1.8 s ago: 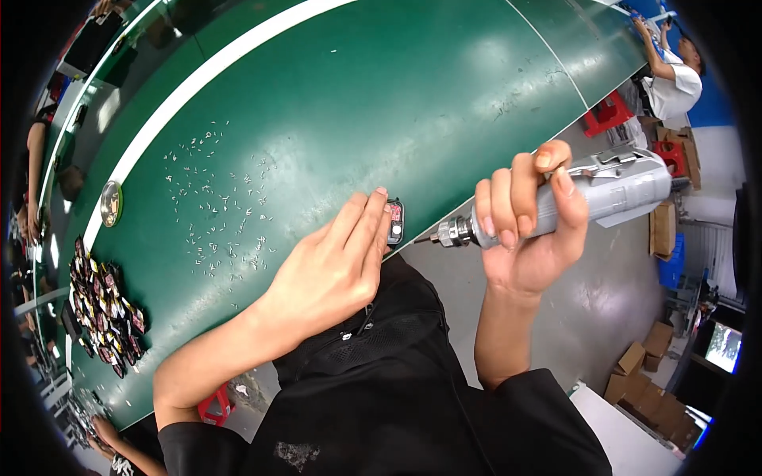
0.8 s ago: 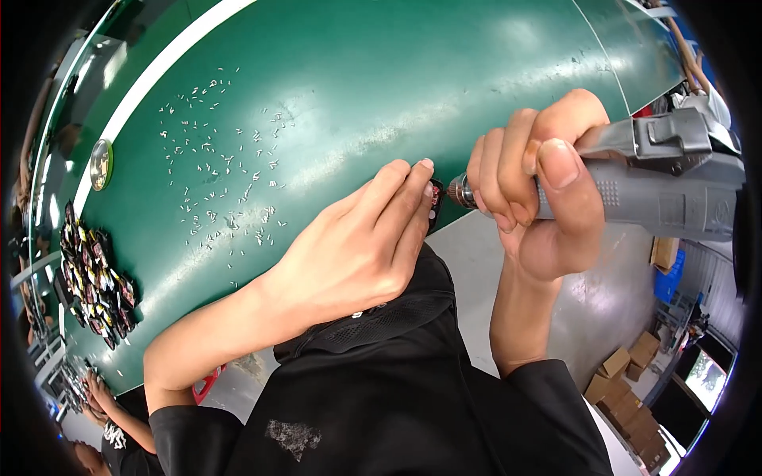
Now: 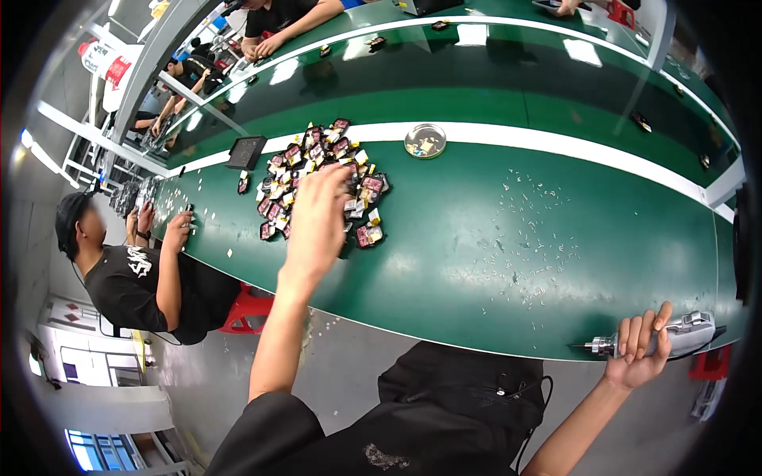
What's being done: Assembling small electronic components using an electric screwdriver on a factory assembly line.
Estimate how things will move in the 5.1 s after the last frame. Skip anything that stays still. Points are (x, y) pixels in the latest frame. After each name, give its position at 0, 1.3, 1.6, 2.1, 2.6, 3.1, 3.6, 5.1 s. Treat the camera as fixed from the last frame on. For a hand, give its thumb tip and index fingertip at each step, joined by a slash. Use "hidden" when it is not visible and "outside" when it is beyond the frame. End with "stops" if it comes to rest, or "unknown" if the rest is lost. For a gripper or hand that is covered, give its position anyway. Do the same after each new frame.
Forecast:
grey electric screwdriver: (657, 338) (635, 337) (641, 337) (648, 360) (646, 357) (647, 366) (648, 356) (643, 351)
small black electronic component: (641, 121) (641, 121) (641, 121) (641, 121) (641, 121) (641, 121) hidden (662, 293)
left hand: (346, 200)/(351, 173) (479, 222)/(478, 215) (531, 305)/(532, 300) (557, 338)/(554, 336) (562, 343)/(559, 340) (560, 348)/(558, 345) (560, 345)/(567, 336) (578, 304)/(613, 289)
right hand: (665, 329)/(660, 328) (641, 320)/(636, 321) (650, 318)/(646, 318) (664, 337)/(658, 338) (661, 338)/(656, 338) (660, 346)/(654, 342) (667, 340)/(665, 334) (649, 341)/(642, 340)

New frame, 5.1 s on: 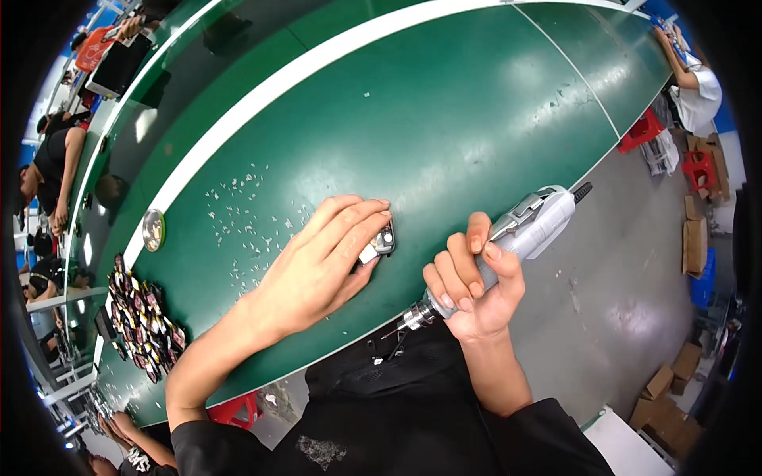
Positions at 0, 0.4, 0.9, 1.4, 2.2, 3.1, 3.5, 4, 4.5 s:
grey electric screwdriver: (494, 255) (483, 296) (474, 297) (502, 290) (496, 239) (462, 260) (484, 254) (487, 244) (466, 240)
small black electronic component: (380, 239) (394, 259) (411, 277) (414, 285) (412, 286) (412, 287) (400, 285) (136, 339) hidden
left hand: (366, 259)/(389, 216) (381, 267)/(398, 242) (392, 293)/(406, 265) (389, 300)/(403, 271) (381, 306)/(399, 276) (382, 308)/(402, 276) (378, 304)/(391, 279) (155, 335)/(136, 313) (212, 274)/(204, 260)
right hand: (493, 237)/(481, 243) (480, 284)/(468, 290) (450, 288)/(438, 286) (495, 281)/(481, 276) (534, 202)/(501, 207) (480, 230)/(450, 247) (440, 265)/(449, 263) (492, 220)/(490, 221) (480, 205)/(470, 212)

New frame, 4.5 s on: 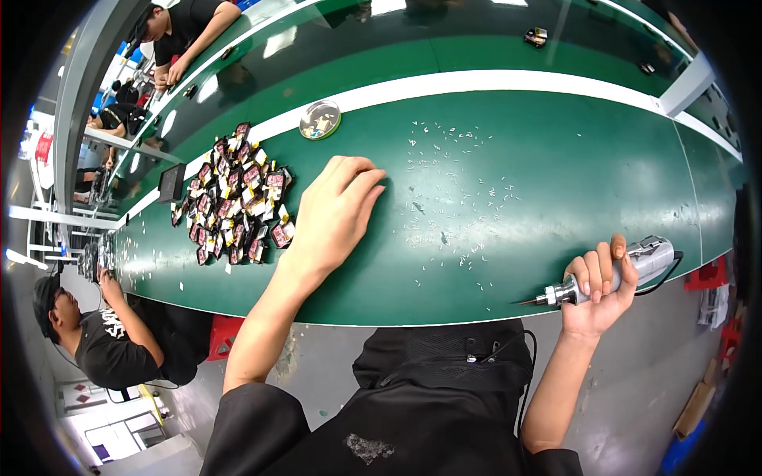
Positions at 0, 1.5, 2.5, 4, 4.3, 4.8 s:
grey electric screwdriver: (610, 274) (613, 320) (607, 322) (615, 330) stops
tiny silver screw: hidden (485, 319) (499, 332) (511, 329) stops
left hand: (375, 191)/(380, 173) (481, 317)/(485, 314) (495, 316)/(494, 342) (510, 324)/(510, 330) (511, 324)/(510, 330) (508, 321)/(510, 318)
right hand: (629, 253)/(622, 255) (661, 300)/(653, 290) (653, 305)/(646, 291) (665, 318)/(657, 304) (663, 315)/(656, 302) (662, 329)/(653, 309)

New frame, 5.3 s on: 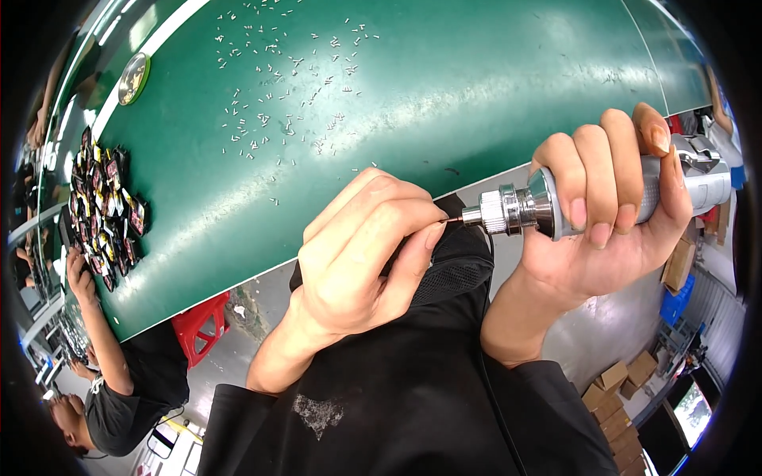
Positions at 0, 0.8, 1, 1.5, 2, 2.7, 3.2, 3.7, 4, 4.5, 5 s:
grey electric screwdriver: (610, 195) (606, 208) (605, 207) (604, 204) (614, 152) (580, 125) (592, 133) (582, 185) (561, 186) (607, 173) (633, 117)
small black electronic component: hidden hidden hidden hidden hidden outside outside (523, 97) (543, 111) (537, 111) (515, 106)
tiny silver screw: (444, 221) (412, 232) (414, 231) (432, 224) (438, 170) (445, 166) (456, 178) (443, 248) (420, 248) (467, 186) (508, 128)
left hand: (432, 216)/(430, 210) (396, 216)/(418, 237) (399, 216)/(421, 240) (418, 211)/(415, 224) (273, 153)/(271, 155) outside (309, 3)/outside (427, 135)/(468, 99) (446, 145)/(478, 112) (445, 164)/(477, 127) (433, 167)/(472, 131)
right hand: (680, 169)/(663, 141) (691, 182)/(677, 162) unknown

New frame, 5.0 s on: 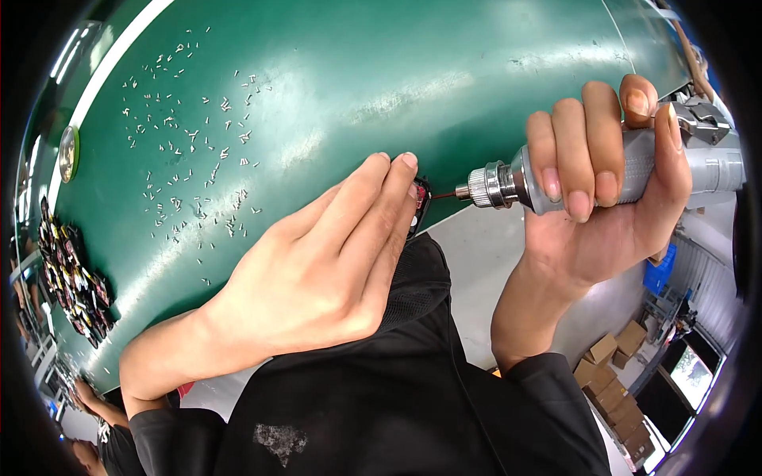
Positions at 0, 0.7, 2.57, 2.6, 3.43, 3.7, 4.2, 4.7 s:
grey electric screwdriver: (607, 169) (586, 153) (646, 247) (648, 230) (522, 151) (535, 152) (529, 154) (526, 168)
small black electronic component: (418, 207) (403, 197) (374, 246) (370, 253) hidden hidden hidden hidden
left hand: (359, 228)/(397, 187) (358, 229)/(397, 189) (351, 236)/(363, 194) (356, 243)/(368, 200) (105, 188)/(88, 162) (132, 96)/(130, 79) (113, 102)/(108, 101) (222, 263)/(213, 260)
right hand: (672, 130)/(642, 111) (643, 103)/(614, 94) (588, 231)/(572, 193) (604, 248)/(589, 209) (549, 115)/(533, 116) (552, 120)/(536, 125) (546, 123)/(533, 131) (569, 119)/(550, 119)

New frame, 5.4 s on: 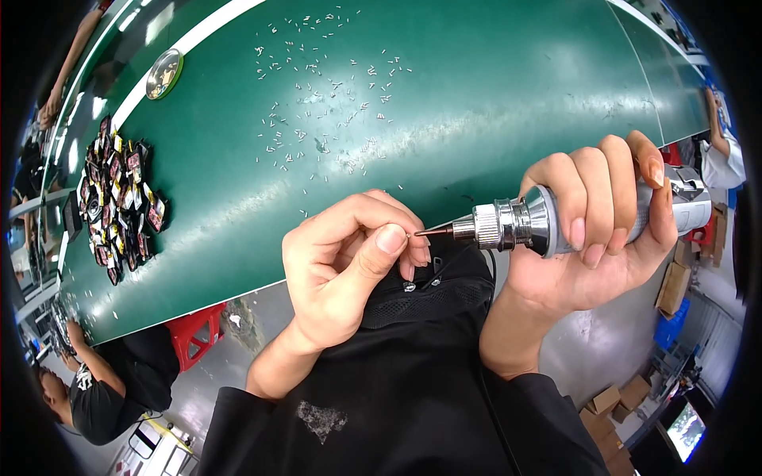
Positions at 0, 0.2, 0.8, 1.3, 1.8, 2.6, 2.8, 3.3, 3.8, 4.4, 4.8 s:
grey electric screwdriver: (598, 214) (595, 212) (594, 179) (570, 164) (573, 161) (571, 220) (569, 215) (576, 208) (647, 170) (628, 152) (650, 147)
small black electronic component: outside outside outside outside outside (514, 121) (510, 122) (515, 172) (505, 184) (502, 189) (503, 175)
tiny silver screw: (416, 234) (414, 236) (433, 197) (430, 198) (438, 207) (457, 274) (456, 270) (502, 217) (541, 166) hidden hidden
left hand: (401, 229)/(417, 237) (404, 225)/(419, 237) (386, 181)/(393, 149) outside/(194, 1) outside (466, 132)/(489, 109) (469, 130)/(485, 111) (478, 190)/(510, 159) (464, 192)/(499, 162) (464, 196)/(498, 164) (462, 198)/(494, 163)
right hand: (672, 192)/(658, 178) (667, 190)/(653, 173) (648, 157)/(635, 142) (580, 140)/(571, 142) (571, 138)/(561, 141) (574, 198)/(566, 203) (563, 197)/(555, 200) (560, 193)/(552, 187) (675, 157)/(658, 137) (656, 131)/(633, 131) (626, 119)/(612, 131)

